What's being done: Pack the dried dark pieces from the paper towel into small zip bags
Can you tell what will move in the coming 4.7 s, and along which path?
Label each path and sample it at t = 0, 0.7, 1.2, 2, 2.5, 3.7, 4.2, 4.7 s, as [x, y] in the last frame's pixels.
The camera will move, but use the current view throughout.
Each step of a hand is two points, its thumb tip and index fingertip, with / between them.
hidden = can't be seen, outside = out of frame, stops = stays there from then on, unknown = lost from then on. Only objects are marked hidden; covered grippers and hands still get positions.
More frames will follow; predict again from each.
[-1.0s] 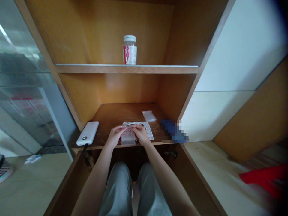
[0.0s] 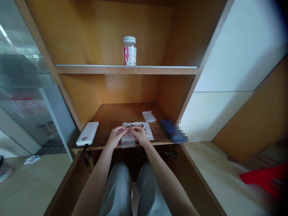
small clear zip bag: [128, 139] [128, 135] [127, 130] [148, 114] stops
left hand: [128, 130]/[129, 130] [125, 128]/[126, 127] [122, 126]/[123, 125] [123, 126]/[125, 125] [122, 126]/[125, 125] [119, 127]/[120, 127] stops
right hand: [129, 129]/[129, 130] [132, 127]/[131, 129] [132, 127]/[131, 128] [151, 114]/[149, 113] [155, 116]/[153, 114] [152, 123]/[150, 122] [152, 123]/[151, 120] [146, 119]/[149, 117]

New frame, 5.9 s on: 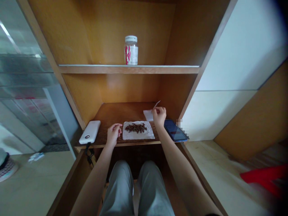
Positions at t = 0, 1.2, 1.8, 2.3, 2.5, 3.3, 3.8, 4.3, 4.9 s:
small clear zip bag: [156, 105] [122, 126] [121, 127] [121, 127] [121, 127] [122, 127] [123, 126] stops
left hand: [120, 126]/[122, 126] [114, 124]/[116, 126] [120, 126]/[121, 126] [120, 127]/[121, 127] [121, 128]/[121, 129] [120, 126]/[120, 128] [127, 131]/[122, 121] [127, 129]/[125, 124] [127, 130]/[125, 124]
right hand: [155, 110]/[154, 110] [125, 127]/[124, 128] [124, 128]/[121, 127] [123, 125]/[122, 129] [123, 126]/[123, 130] [126, 123]/[123, 126] [127, 124]/[126, 123] [131, 126]/[130, 127] [131, 132]/[130, 132]

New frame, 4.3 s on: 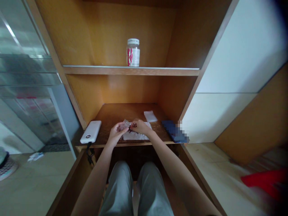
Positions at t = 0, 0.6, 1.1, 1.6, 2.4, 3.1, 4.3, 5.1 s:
dried dark piece: hidden [132, 130] [131, 121] hidden hidden hidden hidden hidden
dried dark piece: hidden hidden hidden hidden [146, 128] [132, 122] hidden hidden
right hand: [132, 127]/[131, 127] [132, 132]/[131, 133] [132, 121]/[131, 121] unknown

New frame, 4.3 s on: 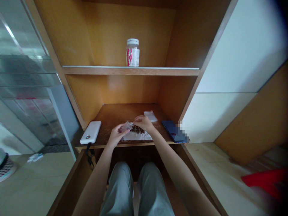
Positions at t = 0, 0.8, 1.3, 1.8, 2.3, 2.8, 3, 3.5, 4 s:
dried dark piece: hidden [144, 126] [136, 122] hidden hidden hidden hidden hidden hidden
left hand: [129, 131]/[127, 125] [129, 131]/[127, 125] [129, 131]/[128, 125] [129, 131]/[128, 125] [129, 131]/[128, 125] [129, 130]/[128, 125] [128, 130]/[126, 124] [124, 127]/[125, 127] [126, 128]/[126, 127]
right hand: [134, 123]/[134, 124] [145, 126]/[146, 127] [136, 122]/[136, 123] unknown

